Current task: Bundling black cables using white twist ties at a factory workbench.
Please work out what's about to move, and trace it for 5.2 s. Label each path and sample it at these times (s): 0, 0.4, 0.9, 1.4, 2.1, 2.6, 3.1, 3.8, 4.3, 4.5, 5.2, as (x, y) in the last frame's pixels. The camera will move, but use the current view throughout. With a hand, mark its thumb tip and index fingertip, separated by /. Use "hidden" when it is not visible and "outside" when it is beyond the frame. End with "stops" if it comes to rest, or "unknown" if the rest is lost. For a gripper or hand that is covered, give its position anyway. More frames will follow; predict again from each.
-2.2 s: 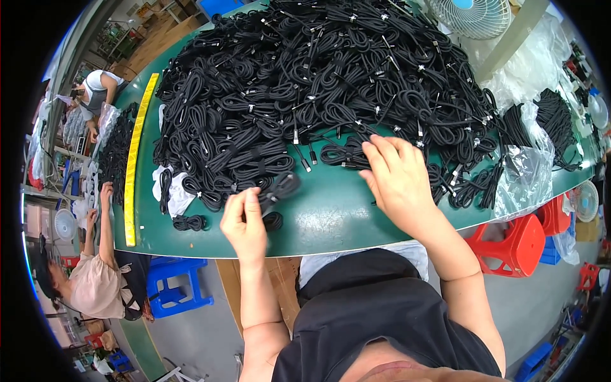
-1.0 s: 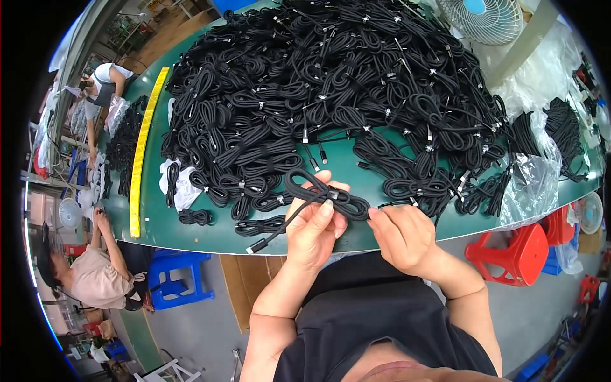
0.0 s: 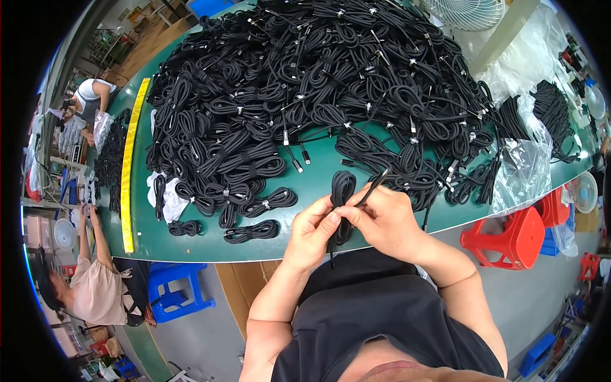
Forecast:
coiled black cable: (342, 207) (343, 205) (343, 203) (320, 191) (317, 191) (324, 192) (350, 212) (342, 216) (344, 223) (345, 206) (336, 213)
left hand: (337, 213)/(343, 193) (338, 212)/(346, 193) (341, 208)/(348, 189) (317, 190)/(322, 173) (313, 193)/(320, 177) (322, 197)/(331, 176) (338, 214)/(348, 185) (300, 212)/(324, 203) (295, 201)/(328, 204) (290, 192)/(325, 193) (312, 209)/(315, 198)
right hand: (345, 207)/(350, 204) (346, 205)/(356, 206) (349, 198)/(355, 197) (348, 226)/(360, 214) (357, 221)/(359, 211) (354, 224)/(358, 212) (362, 202)/(362, 168) (363, 208)/(356, 198) (365, 224)/(366, 211) (369, 199)/(369, 188) (351, 224)/(353, 212)

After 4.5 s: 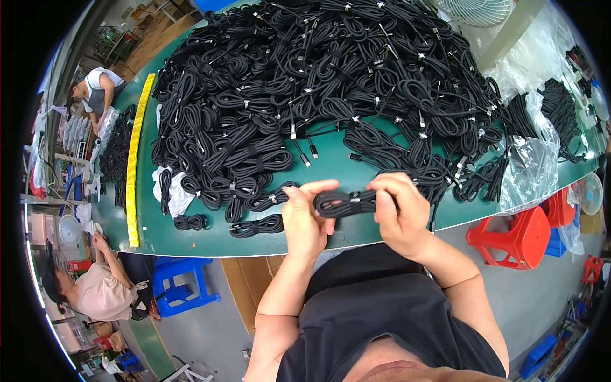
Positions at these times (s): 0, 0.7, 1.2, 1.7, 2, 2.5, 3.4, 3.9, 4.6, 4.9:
coiled black cable: (352, 202) (343, 208) (340, 207) (371, 208) (369, 197) hidden hidden hidden hidden hidden
coiled black cable: (373, 144) (373, 144) (373, 144) (373, 144) (373, 144) (366, 139) (300, 175) (312, 185) (314, 181) (317, 185)
left hand: (297, 187)/(332, 188) (319, 205)/(322, 193) (318, 202)/(319, 193) (344, 224)/(352, 205) (343, 219)/(350, 202) (246, 191)/(261, 172) (289, 189)/(305, 158) (316, 203)/(317, 171) (322, 201)/(321, 176) (319, 199)/(318, 173)
right hand: (378, 194)/(377, 183) (359, 219)/(361, 207) (353, 216)/(355, 205) (383, 180)/(384, 179) (374, 167)/(379, 160) (369, 140)/(377, 124) (343, 203)/(348, 189) (342, 203)/(348, 197) (344, 209)/(351, 206) (343, 212)/(348, 201)

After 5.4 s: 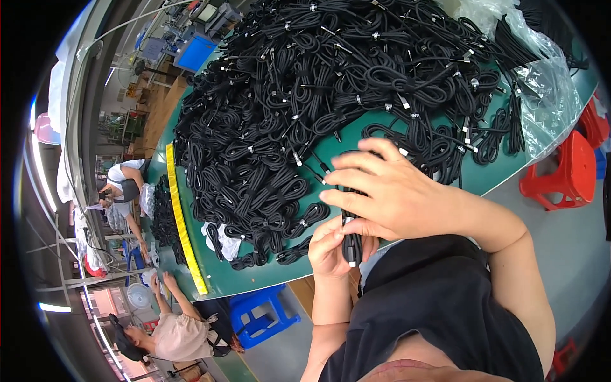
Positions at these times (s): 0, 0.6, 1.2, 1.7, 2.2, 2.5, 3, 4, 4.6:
coiled black cable: (351, 227) (347, 216) (333, 217) (344, 211) (334, 210) (338, 218) (347, 217) hidden hidden
coiled black cable: (372, 157) (372, 157) (372, 157) (372, 157) (372, 157) (372, 157) (372, 157) (370, 147) (359, 194)
left hand: (331, 236)/(367, 224) (310, 251)/(327, 198) (330, 235)/(325, 202) (342, 221)/(339, 194) (309, 236)/(308, 189) (286, 239)/(302, 199) (296, 228)/(314, 209) (250, 222)/(245, 199) (362, 203)/(354, 177)
right hand: (353, 221)/(337, 193) (352, 208)/(367, 189) (375, 218)/(371, 210) (369, 222)/(368, 214) (364, 214)/(358, 192) (368, 239)/(356, 203) (370, 218)/(365, 208) (387, 164)/(386, 155) (376, 184)/(362, 173)

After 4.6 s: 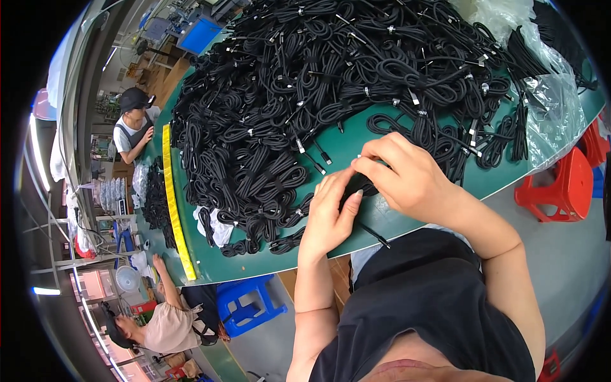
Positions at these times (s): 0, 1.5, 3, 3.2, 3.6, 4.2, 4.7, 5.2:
coiled black cable: (358, 186) (258, 157) (311, 134) (309, 153) (286, 152) (301, 160) (305, 164) (329, 187)
left hand: (360, 196)/(354, 169) (274, 169)/(276, 146) (296, 164)/(308, 141) (289, 159)/(326, 144) (298, 166)/(306, 144) (311, 173)/(315, 153) (315, 180)/(313, 151) (304, 196)/(307, 180)
right hand: (378, 178)/(365, 165) (302, 172)/(306, 164) (329, 121)/(327, 105) (343, 183)/(336, 179) (357, 187)/(352, 170) (355, 179)/(353, 165) (343, 171)/(345, 146) (362, 187)/(357, 182)

